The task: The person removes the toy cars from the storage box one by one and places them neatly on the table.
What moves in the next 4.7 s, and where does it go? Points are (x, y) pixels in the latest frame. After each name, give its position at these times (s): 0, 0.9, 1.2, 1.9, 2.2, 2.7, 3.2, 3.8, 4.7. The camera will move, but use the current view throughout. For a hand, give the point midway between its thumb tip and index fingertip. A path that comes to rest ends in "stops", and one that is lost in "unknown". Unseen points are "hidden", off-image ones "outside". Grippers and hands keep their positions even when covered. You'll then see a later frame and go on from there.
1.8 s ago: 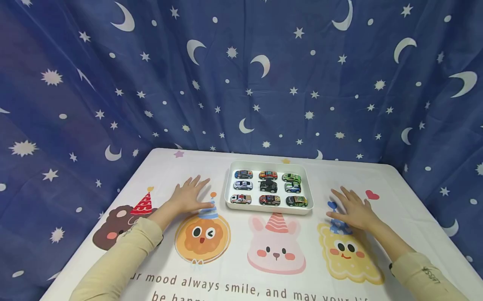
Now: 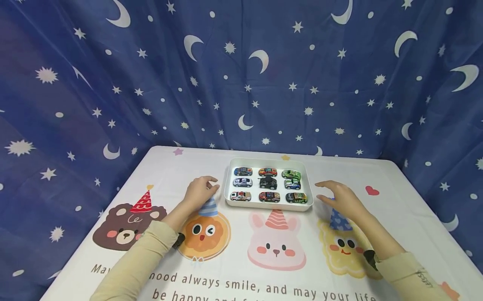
left hand: (218, 183) (225, 177) (228, 177) (226, 180) stops
right hand: (316, 191) (283, 177) (274, 173) (259, 166) (252, 164) (244, 164) (243, 168) (243, 172) (246, 167)

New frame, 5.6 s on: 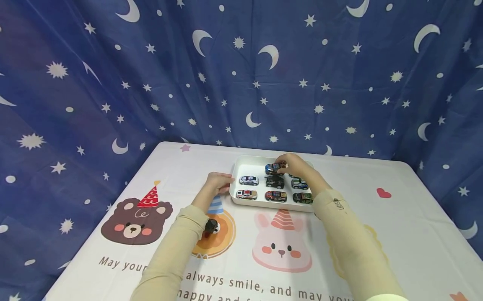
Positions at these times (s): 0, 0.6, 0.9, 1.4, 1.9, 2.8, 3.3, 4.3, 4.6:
blue and orange toy car: (275, 169) (289, 168) (299, 170) (317, 172) (326, 175) (326, 179) stops
right hand: (275, 168) (289, 169) (300, 170) (318, 172) (327, 175) (327, 179) (326, 179) (316, 169) (310, 168)

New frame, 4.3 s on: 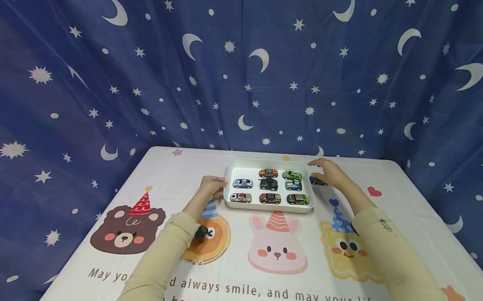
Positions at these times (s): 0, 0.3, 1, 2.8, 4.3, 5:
right hand: (309, 170) (302, 170) (282, 170) unknown

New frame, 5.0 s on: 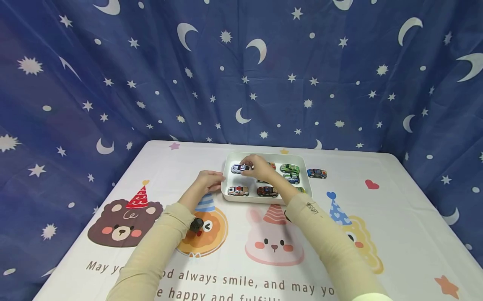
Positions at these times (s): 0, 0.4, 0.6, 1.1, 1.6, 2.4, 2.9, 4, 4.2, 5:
white and blue toy car: (241, 169) (243, 170) (245, 171) (256, 172) (275, 178) (309, 185) (322, 186) stops
right hand: (240, 170) (242, 171) (245, 172) (255, 173) (273, 178) (308, 184) (321, 185) stops

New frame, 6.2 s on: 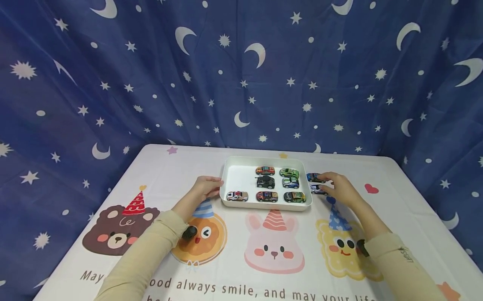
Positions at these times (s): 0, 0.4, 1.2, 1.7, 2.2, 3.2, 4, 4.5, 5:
white and red toy car: (237, 196) (237, 196) (237, 196) (237, 196) (237, 196) (236, 195) (241, 189) (247, 187) (256, 186)
right hand: (317, 182) (304, 178) (268, 183) (249, 186) (237, 192) (235, 196) (240, 191) (245, 188) (255, 188)

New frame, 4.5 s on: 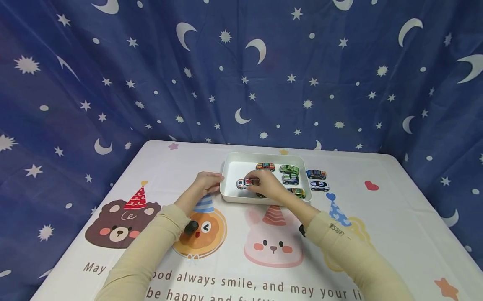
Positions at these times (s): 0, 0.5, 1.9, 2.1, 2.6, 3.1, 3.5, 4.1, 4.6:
white and red toy car: (247, 183) (256, 183) (302, 192) (310, 191) (323, 194) (323, 200) stops
right hand: (245, 185) (255, 184) (301, 192) (309, 191) (321, 194) (320, 199) (319, 200) (319, 198) (320, 186)

